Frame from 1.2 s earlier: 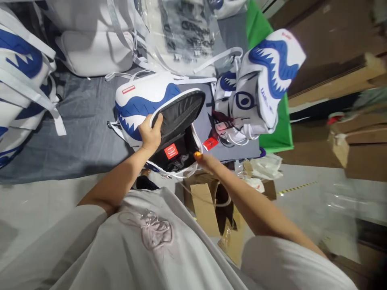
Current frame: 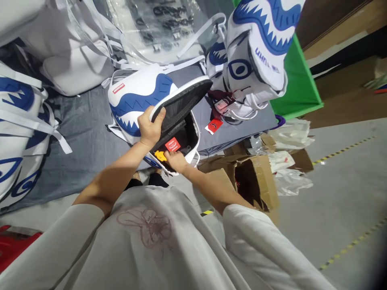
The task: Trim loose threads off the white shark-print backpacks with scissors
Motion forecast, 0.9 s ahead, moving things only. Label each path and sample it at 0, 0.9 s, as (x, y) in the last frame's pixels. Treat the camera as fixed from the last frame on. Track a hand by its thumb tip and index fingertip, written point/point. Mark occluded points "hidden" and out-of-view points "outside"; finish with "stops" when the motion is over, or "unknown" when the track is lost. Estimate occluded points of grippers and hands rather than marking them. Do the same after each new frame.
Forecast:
orange-handled tool: (160, 155) (177, 143)
left hand: (163, 105)/(157, 117) (181, 149)/(175, 142)
right hand: (165, 159)/(167, 153) (175, 141)/(178, 137)

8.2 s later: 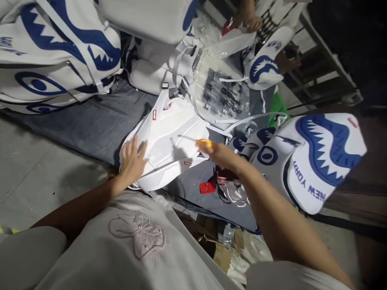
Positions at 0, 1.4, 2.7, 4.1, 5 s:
orange-handled tool: (205, 145) hidden (175, 187) (163, 211) hidden
white shark-print backpack: (166, 145) (172, 142) (177, 143) (207, 153) (198, 166)
left hand: (148, 161)/(147, 145) (130, 140)/(134, 144) (147, 137)/(157, 150) (195, 162)/(204, 153) (205, 154)/(198, 151)

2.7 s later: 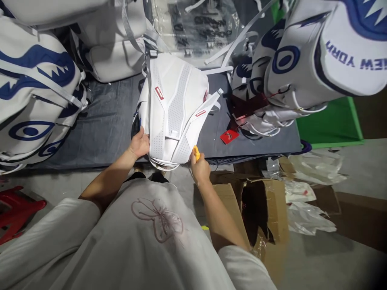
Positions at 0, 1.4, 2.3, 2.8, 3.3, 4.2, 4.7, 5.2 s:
orange-handled tool: (197, 153) (195, 178) hidden hidden (219, 135) (177, 146) (195, 138) (204, 134)
white shark-print backpack: (174, 111) (206, 99) (205, 119) (213, 116) (195, 116) (198, 111) (216, 108) (213, 108)
left hand: (143, 123)/(159, 129) (200, 116)/(203, 102) (205, 101)/(198, 104) (230, 133)/(214, 131) (206, 94)/(194, 102) (213, 92)/(198, 102) (216, 86)/(197, 92) (233, 81)/(215, 80)
right hand: (192, 158)/(196, 160) (193, 180)/(193, 178) unknown

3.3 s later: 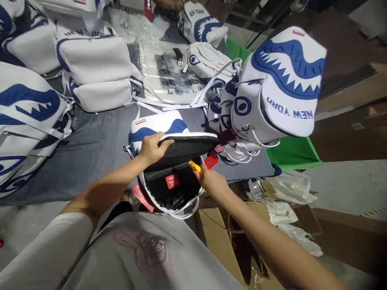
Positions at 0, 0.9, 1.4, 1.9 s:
orange-handled tool: (195, 167) (159, 176) (175, 167) (182, 165)
white shark-print backpack: (166, 157) (168, 153) (184, 149) (183, 149)
left hand: (173, 141)/(166, 144) (178, 139)/(169, 143) (180, 135)/(168, 135) (194, 131)/(182, 125)
right hand: (192, 167)/(196, 166) (164, 181)/(166, 176) (174, 170)/(177, 167) (180, 165)/(179, 167)

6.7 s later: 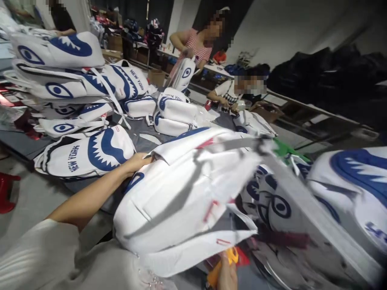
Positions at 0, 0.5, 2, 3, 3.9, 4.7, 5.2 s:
orange-handled tool: (226, 260) (228, 242) (170, 190) (207, 183) (210, 242) (163, 244) (163, 238)
white shark-print backpack: (184, 201) (157, 190) (157, 182) (158, 183) (165, 185) (163, 181) (163, 181)
left hand: (156, 155)/(150, 162) (147, 187)/(144, 172) (126, 173)/(129, 175) (154, 200)/(158, 186) (166, 208)/(163, 195) (134, 172)/(144, 184) (137, 171)/(147, 182)
right hand: (220, 248)/(217, 247) (223, 236)/(221, 233) (168, 188)/(173, 195) (197, 191)/(200, 196) (208, 250)/(208, 246) (159, 247)/(163, 251) (159, 242)/(163, 247)

